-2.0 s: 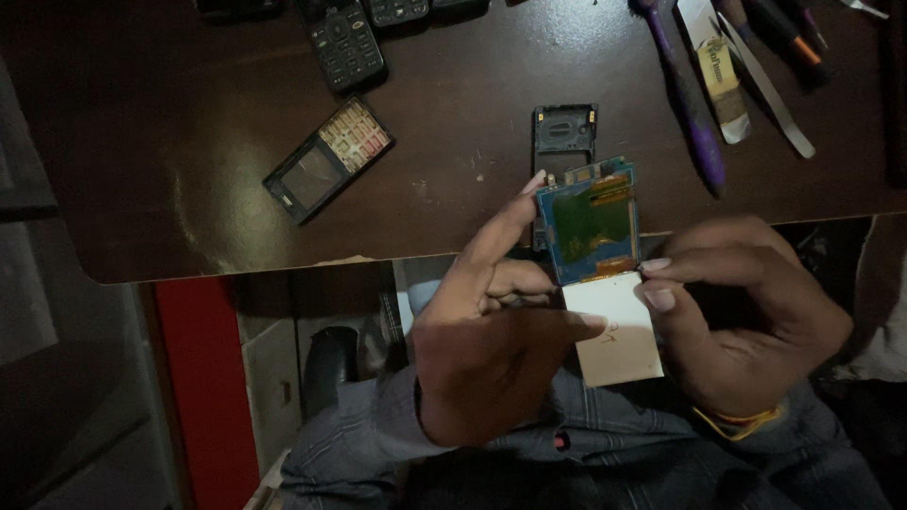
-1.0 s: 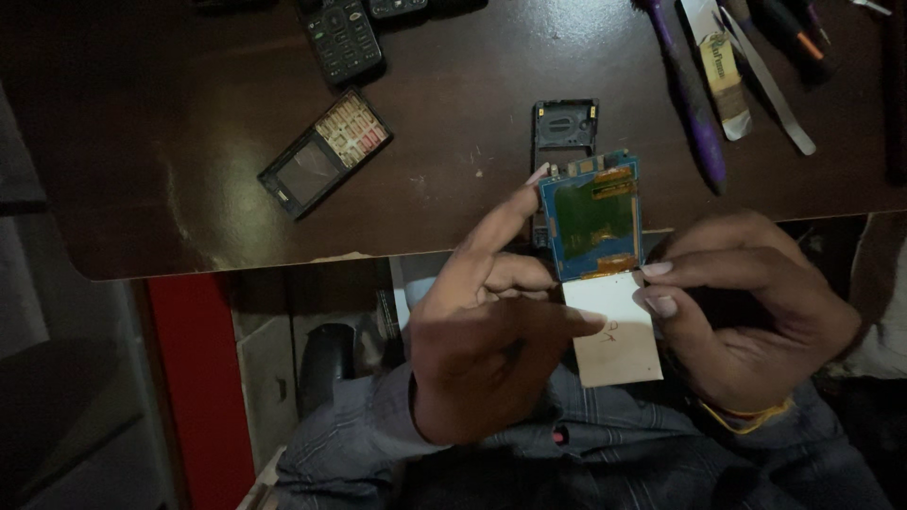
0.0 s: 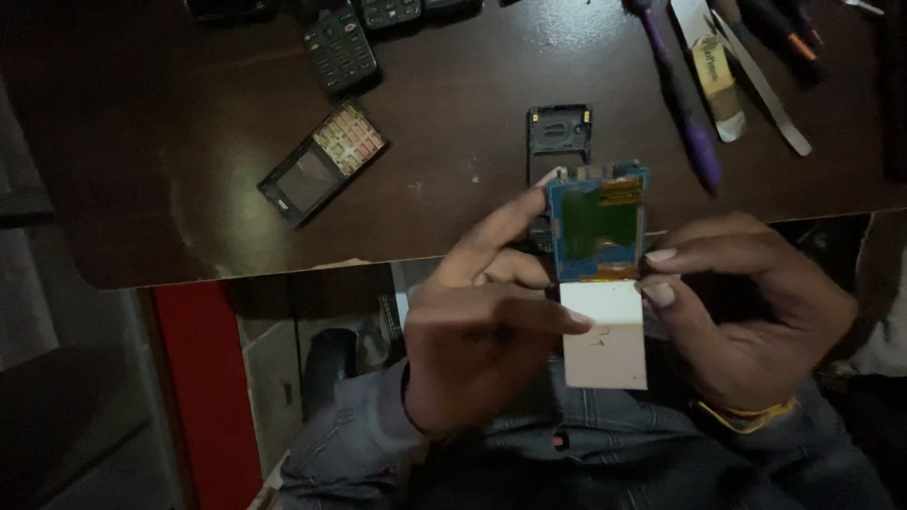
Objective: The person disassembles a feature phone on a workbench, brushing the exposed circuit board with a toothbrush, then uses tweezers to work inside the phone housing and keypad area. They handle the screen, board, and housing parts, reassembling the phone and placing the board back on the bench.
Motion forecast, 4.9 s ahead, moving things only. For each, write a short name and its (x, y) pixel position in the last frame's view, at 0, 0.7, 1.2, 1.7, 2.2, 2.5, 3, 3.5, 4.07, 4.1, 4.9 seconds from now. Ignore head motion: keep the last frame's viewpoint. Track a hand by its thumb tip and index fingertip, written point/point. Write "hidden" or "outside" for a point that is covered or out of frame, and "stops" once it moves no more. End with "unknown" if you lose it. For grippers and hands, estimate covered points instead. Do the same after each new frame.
phone circuit board with attached screen: (599, 275) (594, 257) (594, 258) (597, 261) (603, 268) (603, 266) (604, 265) (583, 241) (522, 179) stops
purple toothbrush: (676, 76) (676, 76) (676, 76) (676, 76) (676, 76) (676, 76) (676, 76) (676, 76) (676, 76) (676, 76) (682, 181)
left hand: (575, 316)/(573, 317) (549, 298)/(554, 279) (548, 306)/(555, 285) (549, 315)/(560, 303) (560, 299)/(583, 309) (574, 306)/(587, 304) (561, 306)/(562, 288) (546, 268)/(553, 213) (496, 215)/(499, 145) (495, 214)/(499, 145) (498, 210)/(491, 126)
right hand: (653, 275)/(675, 262) (689, 268)/(685, 226) (649, 275)/(665, 249) (647, 268)/(656, 247) (648, 268)/(671, 249) (643, 262)/(674, 236) (644, 254)/(676, 228) (624, 246)/(658, 204) (706, 135)/(740, 116) (694, 135)/(731, 116) (745, 211)/(728, 171)

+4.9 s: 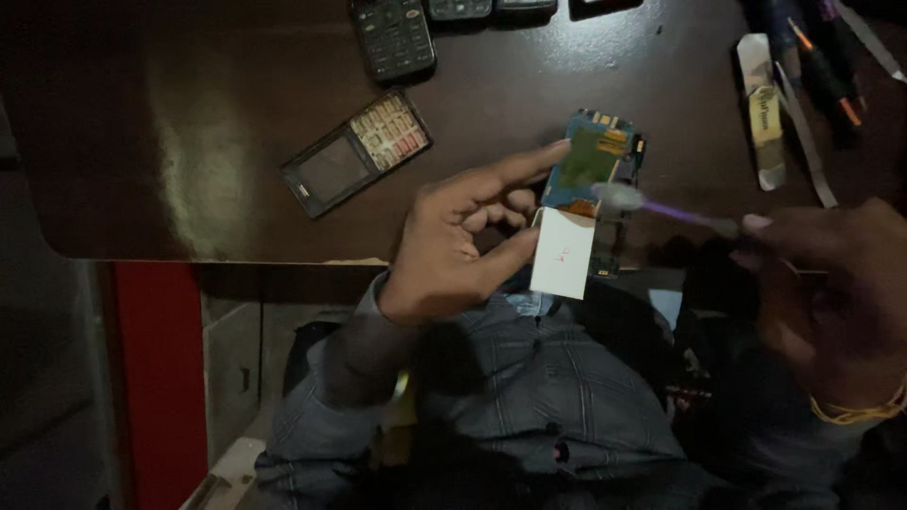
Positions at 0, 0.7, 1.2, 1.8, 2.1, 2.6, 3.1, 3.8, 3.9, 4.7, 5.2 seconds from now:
phone circuit board with attached screen: (574, 205) (572, 208) (574, 210) (574, 211) (574, 217) (575, 219) (575, 219) (604, 259) (606, 263) (610, 270) (610, 270)
purple toothbrush: (716, 224) (695, 205) (692, 211) (766, 185) (689, 201) (784, 167) (733, 141) (715, 158) stops
left hand: (545, 233)/(555, 148) (545, 235)/(552, 161) (547, 237)/(551, 162) (551, 234)/(557, 162) (548, 238)/(563, 164) (543, 245)/(563, 169) (545, 248)/(562, 171) (567, 279)/(589, 198) (569, 287)/(592, 200) (568, 291)/(601, 204) (566, 286)/(604, 206)
right hand: (773, 262)/(769, 224) (747, 249)/(732, 213) (745, 232)/(730, 212) (802, 244)/(812, 226) (736, 224)/(741, 213) (818, 235)/(823, 211) (771, 194)/(786, 185) (630, 281)/(660, 259) (633, 282)/(660, 258) (643, 281)/(660, 253) (648, 283)/(649, 259)

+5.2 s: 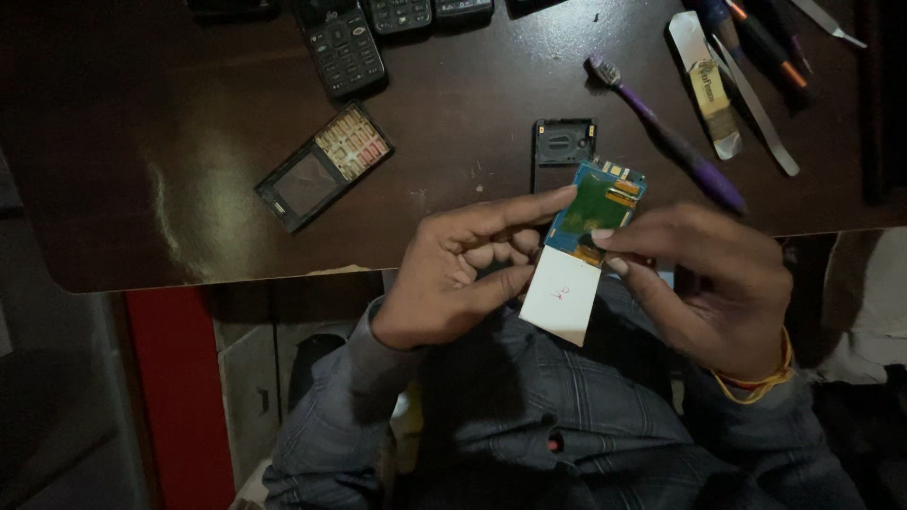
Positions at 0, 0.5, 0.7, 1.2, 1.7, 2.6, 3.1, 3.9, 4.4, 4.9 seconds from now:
phone circuit board with attached screen: (574, 254) (575, 257) (574, 260) (573, 261) (576, 259) (569, 250) (571, 253) (584, 284) (593, 306) (597, 314)
left hand: (535, 274)/(559, 192) (533, 272)/(564, 218) (532, 283)/(564, 246) (533, 289)/(559, 262) (531, 287)/(561, 263) (550, 265)/(542, 215) (550, 266)/(536, 208) (564, 312)/(552, 225) (572, 329)/(576, 233) (571, 335)/(569, 226)
right hand: (614, 262)/(610, 238) (622, 282)/(604, 253) (615, 284)/(609, 260) (617, 281)/(612, 263) (606, 267)/(613, 248) (594, 270)/(625, 232) (606, 269)/(630, 230) (597, 296)/(634, 197) (611, 267)/(641, 237) (688, 272)/(693, 255)

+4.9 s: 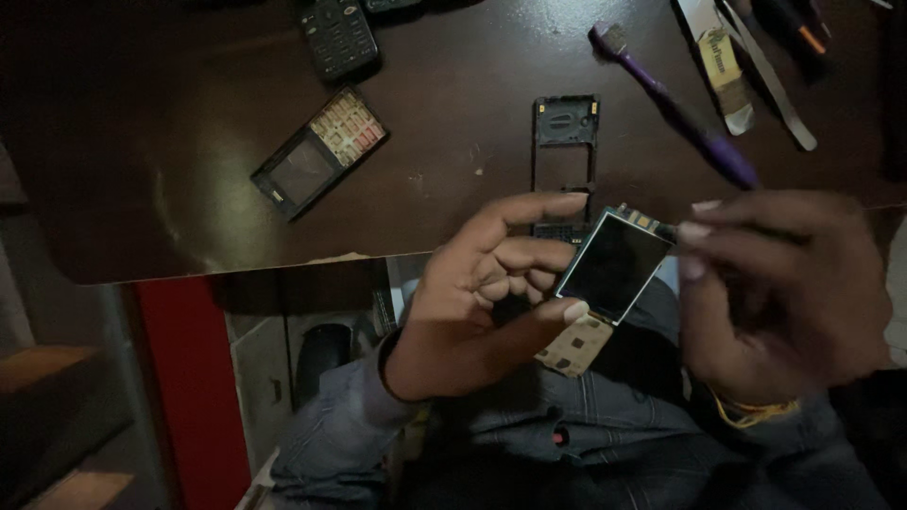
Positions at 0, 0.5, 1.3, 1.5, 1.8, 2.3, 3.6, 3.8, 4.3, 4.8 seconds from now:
phone circuit board with attached screen: (601, 290) (588, 286) (479, 192) (468, 186) (477, 188) (544, 179) (541, 172) (543, 177) (542, 176) (549, 176)
left hand: (574, 313)/(571, 201) (564, 306)/(559, 186) (463, 210)/(427, 96) (455, 207)/(422, 94) (466, 209)/(444, 106) (533, 194)/(518, 103) (522, 183)/(502, 104) (523, 189)/(503, 111) (523, 186)/(509, 126) (530, 185)/(523, 130)
right hand: (696, 245)/(700, 226) (646, 278)/(622, 245) (584, 282)/(615, 87) (583, 261)/(616, 77) (557, 259)/(611, 77) (561, 261)/(630, 66) stops

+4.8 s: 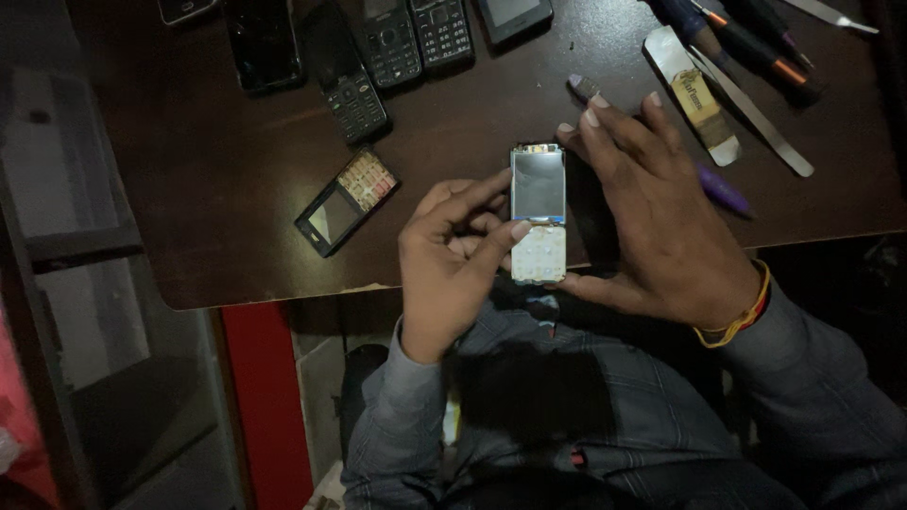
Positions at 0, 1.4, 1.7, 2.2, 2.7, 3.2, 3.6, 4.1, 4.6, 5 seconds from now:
phone circuit board with attached screen: (539, 214) (535, 214) (533, 215) (531, 217) (519, 232) (495, 245) (446, 246) (454, 253) (506, 236) (505, 221)
black phone rear housing frame: (541, 213) (536, 211) (534, 212) (532, 211) (525, 211) (523, 212) (523, 212) (521, 168) (537, 126) (530, 128)
left hand: (521, 223)/(512, 176) (537, 290)/(500, 240) (524, 284)/(499, 239) (545, 290)/(497, 236) (555, 270)/(483, 211) (519, 271)/(457, 215) (468, 267)/(416, 221) (468, 275)/(427, 226) (508, 270)/(488, 206) (474, 260)/(500, 187)
right hand: (551, 286)/(587, 123) (546, 291)/(572, 137) (541, 295)/(566, 139) (536, 296)/(563, 142) (533, 304)/(570, 162) (522, 324)/(579, 204) (535, 299)/(546, 225) (561, 249)/(563, 215) (598, 181)/(603, 155) (596, 201)/(599, 178)

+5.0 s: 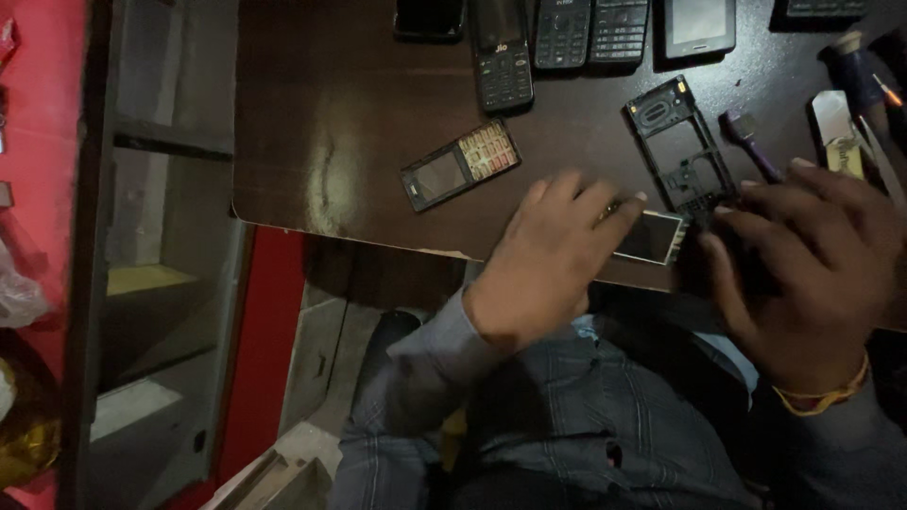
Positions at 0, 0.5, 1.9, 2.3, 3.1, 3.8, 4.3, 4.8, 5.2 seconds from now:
phone circuit board with attached screen: (624, 232) (599, 201) stops
purple toothbrush: (778, 180) (778, 180) (849, 316) (781, 349) (735, 353) (768, 333) (734, 348) (784, 340) (797, 359)
black phone rear housing frame: (683, 150) (669, 135) (676, 141) stops
phone front cover with gold keypad: (459, 164) (459, 164) (571, 263) (667, 285) (673, 283) stops
left hand: (577, 261)/(638, 198) (560, 214)/(620, 165) (582, 299)/(557, 228) (666, 328)/(658, 259) (668, 320)/(638, 287) (662, 325)/(625, 299) (661, 324)/(624, 306) (664, 326)/(629, 302) (666, 320)/(629, 296)
right hand: (720, 240)/(736, 218) (718, 229)/(719, 197) (823, 323)/(823, 285) (780, 386)/(791, 328) (730, 390)/(743, 337) (752, 384)/(766, 330) (736, 390)/(751, 335) (765, 390)/(775, 339) (788, 417)/(793, 354)

